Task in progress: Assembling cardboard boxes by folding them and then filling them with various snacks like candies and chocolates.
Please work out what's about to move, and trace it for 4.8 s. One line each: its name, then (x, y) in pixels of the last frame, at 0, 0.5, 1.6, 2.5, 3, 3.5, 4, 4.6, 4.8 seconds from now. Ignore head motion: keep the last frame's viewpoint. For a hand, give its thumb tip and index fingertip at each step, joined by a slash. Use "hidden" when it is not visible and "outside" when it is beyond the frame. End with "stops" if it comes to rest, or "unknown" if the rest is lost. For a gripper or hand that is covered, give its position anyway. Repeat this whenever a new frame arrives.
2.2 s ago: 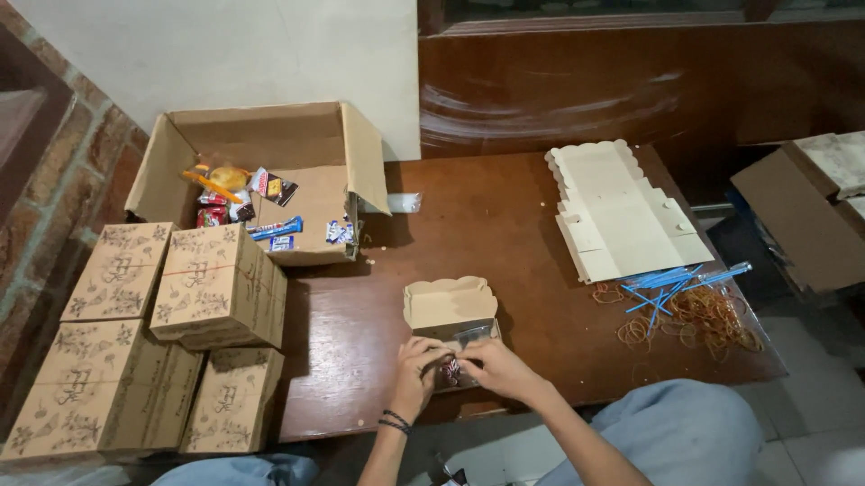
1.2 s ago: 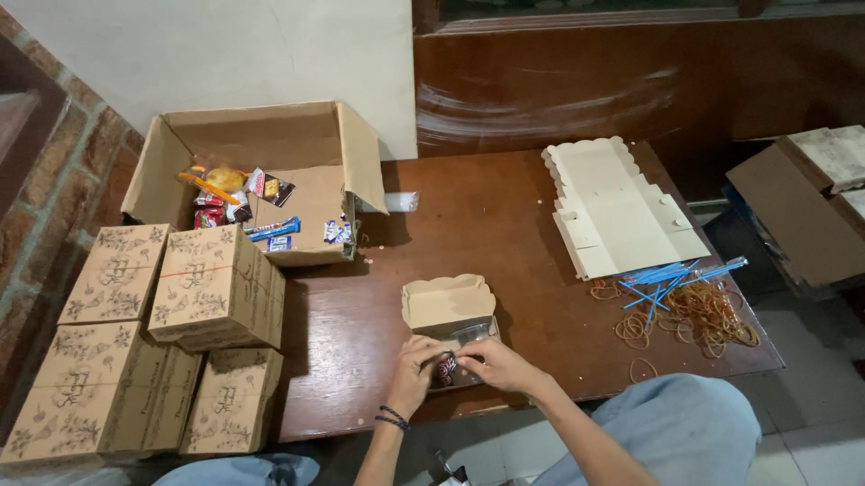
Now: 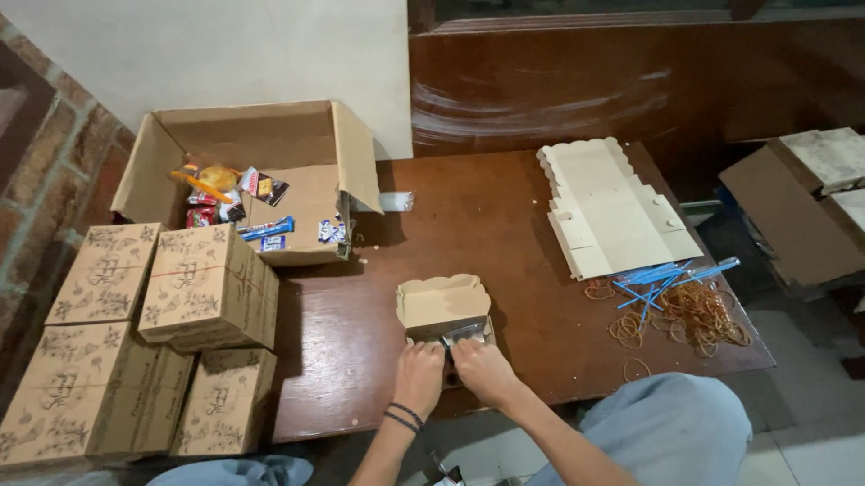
left hand: (434, 356)/(439, 364) (443, 357)/(449, 360) (439, 367)/(441, 364) (428, 381)/(436, 376) (433, 363)/(435, 372) (441, 365)/(431, 364) (444, 361)/(440, 356) (424, 372)/(436, 366) (420, 360)/(436, 355)

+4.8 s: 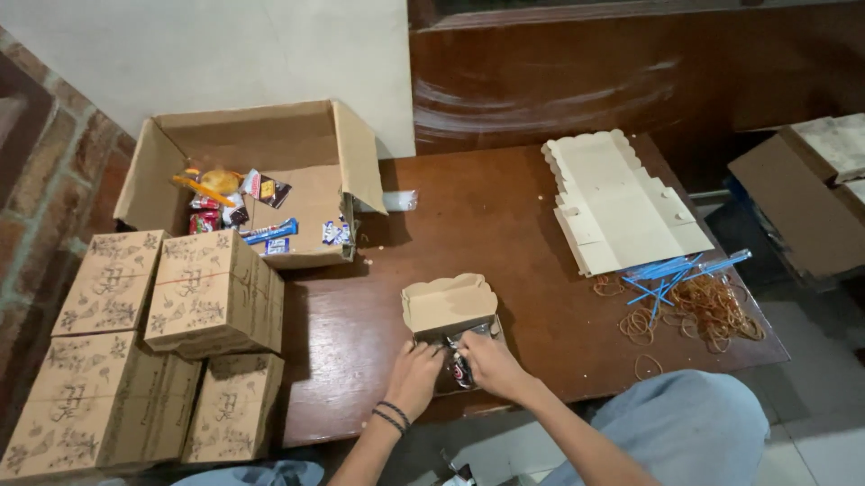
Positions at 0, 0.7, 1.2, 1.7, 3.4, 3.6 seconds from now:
small dark snack packet with red logo: (458, 364) (454, 348) (457, 345) (456, 354) (438, 360) (433, 358)
left hand: (428, 363)/(444, 358) (426, 356)/(440, 355) (444, 370)/(447, 367) (439, 371)/(446, 342) (455, 371)/(486, 373) (381, 338)/(399, 323)
right hand: (466, 350)/(465, 355) (451, 358)/(451, 339) (460, 346)/(452, 343) (469, 358)/(456, 336) (466, 368)/(455, 367) (467, 375)/(457, 372)

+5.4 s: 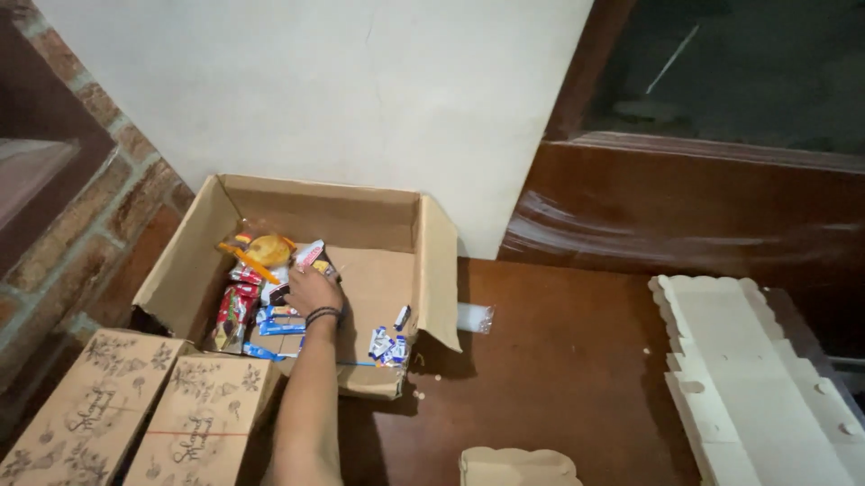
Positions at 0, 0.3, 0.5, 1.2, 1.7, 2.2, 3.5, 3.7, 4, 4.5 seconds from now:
small floral-print cardboard snack box: (519, 472) (519, 472) (519, 472) (519, 472) (519, 472) outside outside outside outside outside
Superco biscuit packet: (318, 262) (318, 264) (331, 265) (410, 470) outside outside outside stops
left hand: (339, 276)/(310, 273) (333, 279)/(305, 270) (337, 284)/(328, 279) (406, 466)/(399, 451) outside outside outside outside outside outside/(407, 452)

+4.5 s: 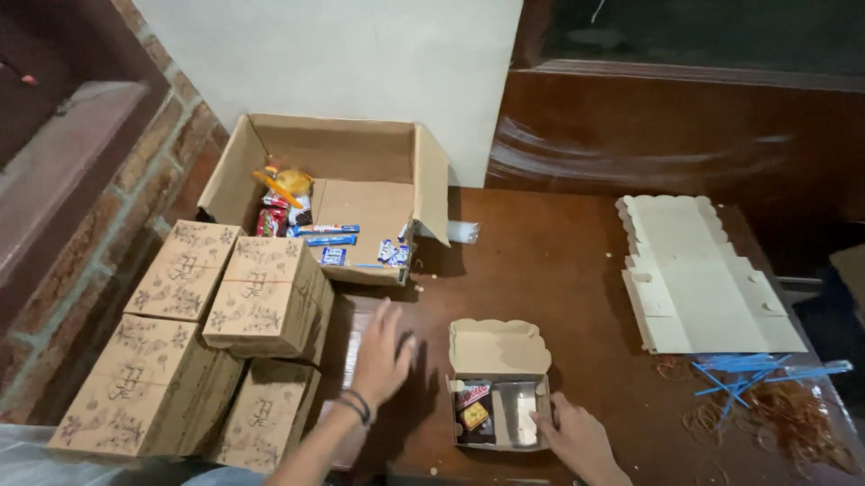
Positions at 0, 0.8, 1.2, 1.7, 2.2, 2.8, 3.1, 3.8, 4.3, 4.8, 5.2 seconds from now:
long blue snack bar: (331, 240) (310, 241) (313, 256) (350, 234) (418, 400) (476, 397) (477, 392) (484, 411) stops
blue plastic straw: hidden hidden hidden hidden hidden hidden hidden hidden (725, 394) (702, 375) (694, 384)
left hand: (413, 337)/(402, 310) (348, 249)/(344, 233) (344, 246)/(346, 244) (357, 238)/(364, 225) (439, 442)/(452, 429) (481, 432)/(507, 426) (478, 414)/(493, 429) (450, 468)/(462, 429) (454, 447)/(460, 408) stops
right hand: (535, 412)/(551, 420) (534, 410)/(546, 416) (530, 416)/(545, 424) (526, 413)/(541, 414) (533, 407)/(537, 409) (533, 407)/(537, 411) (533, 407)/(536, 411) (537, 401)/(548, 407) (719, 393)/(739, 387) (709, 388)/(714, 377) (708, 392)/(701, 379)

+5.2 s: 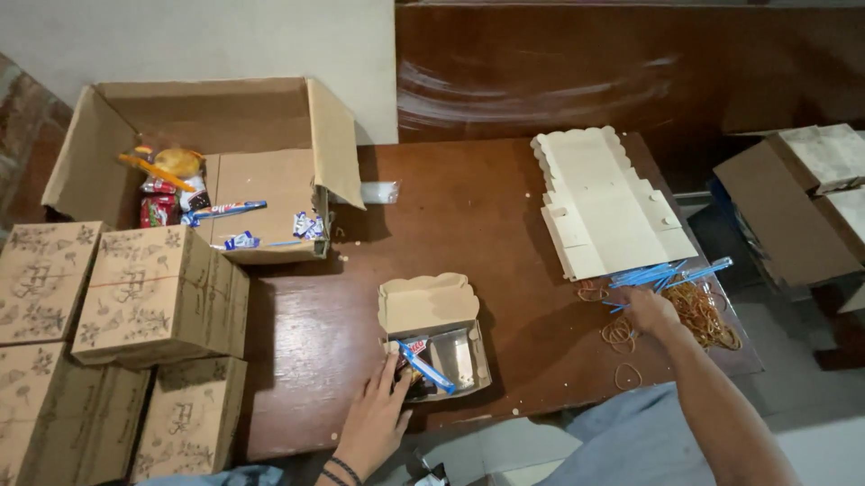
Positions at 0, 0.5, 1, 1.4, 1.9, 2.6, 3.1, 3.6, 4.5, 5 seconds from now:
blue plastic straw: (618, 305) (624, 307) (626, 314) (520, 330) (436, 365) stops
left hand: (408, 411)/(409, 373) (408, 410)/(408, 371) (405, 412)/(406, 369) (400, 404)/(402, 359) (403, 401)/(400, 357) (417, 387)/(389, 340) (405, 338)/(393, 340) (402, 344)/(397, 353) (397, 321)/(389, 313) (386, 342)/(399, 318)
right hand: (629, 310)/(623, 300) (637, 305)/(625, 300) (637, 326)/(636, 327) (522, 337)/(521, 325) (455, 360)/(458, 327) (482, 327)/(483, 313) (482, 322)/(485, 305) (478, 325)/(481, 305) (476, 319)/(475, 310) (484, 333)/(475, 322)

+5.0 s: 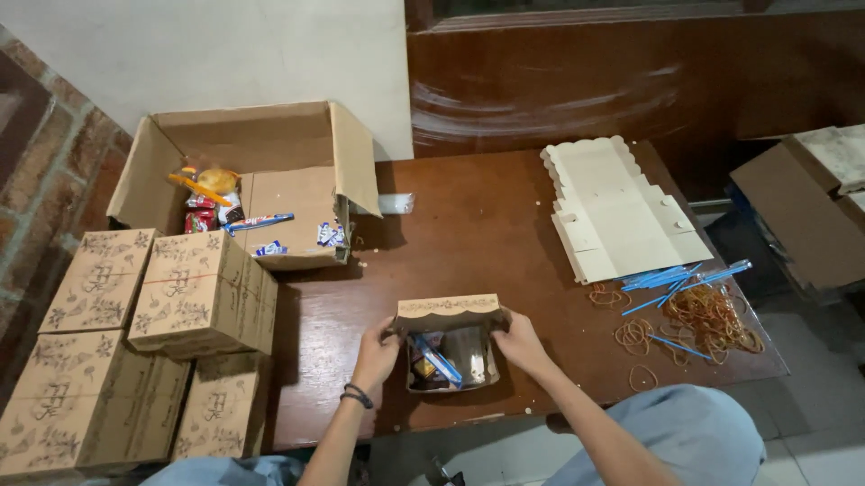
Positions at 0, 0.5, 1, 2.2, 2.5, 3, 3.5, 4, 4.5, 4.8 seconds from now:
small floral-print cardboard snack box: (450, 344) (451, 350) (451, 354) (450, 356) (446, 355) (451, 355) (447, 362) (430, 385) (306, 390) (239, 411)
left hand: (396, 337)/(408, 315) (411, 351)/(408, 316) (423, 394)/(412, 333) (405, 397)/(427, 368) (420, 404)/(425, 364) (425, 374)/(402, 352) (404, 343)/(402, 354) (396, 396)/(392, 382) (273, 435)/(272, 406) (209, 464)/(204, 437)
right hand: (488, 328)/(480, 318) (490, 341)/(475, 315) (481, 373)/(473, 322) (495, 388)/(482, 344) (475, 407)/(482, 344) (484, 357)/(500, 335) (475, 354)/(471, 349) (476, 351)/(459, 351) stops

